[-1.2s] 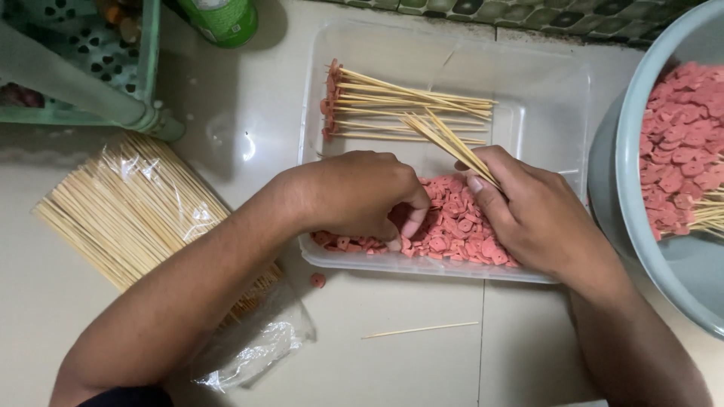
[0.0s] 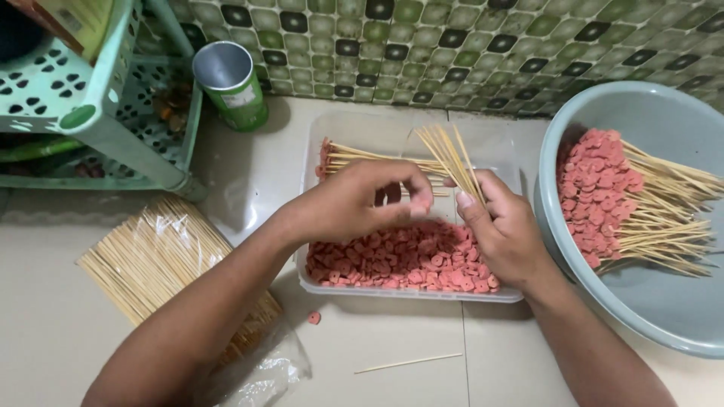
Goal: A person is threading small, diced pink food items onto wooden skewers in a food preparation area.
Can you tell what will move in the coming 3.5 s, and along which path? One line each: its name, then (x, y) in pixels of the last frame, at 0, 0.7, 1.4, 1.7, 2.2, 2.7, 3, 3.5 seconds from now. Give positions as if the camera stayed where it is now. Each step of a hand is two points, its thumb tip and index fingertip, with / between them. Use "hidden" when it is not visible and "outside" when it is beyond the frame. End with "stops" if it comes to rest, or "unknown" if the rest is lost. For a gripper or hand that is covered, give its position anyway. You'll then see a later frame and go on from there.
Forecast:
bunch of wooden skewers: (464, 181) (467, 184) (469, 183) (469, 184) (469, 184) (469, 185) (461, 176) (437, 186)
small pink food slice: (419, 210) (401, 136) (403, 136) (408, 140) (407, 144) (410, 147) (391, 164) (370, 183)
left hand: (425, 211)/(433, 202) (402, 147)/(401, 124) (401, 149)/(393, 136) (405, 152)/(400, 141) (393, 137)/(397, 133) (401, 144)/(402, 138) (421, 181)/(428, 177) (434, 288)/(421, 281)
right hand: (462, 190)/(444, 176) (461, 199)/(460, 186) (457, 197)/(456, 187) (458, 197)/(457, 187) (457, 198)/(456, 186) (457, 198)/(455, 188) (457, 194)/(450, 196) (439, 206)/(440, 214)

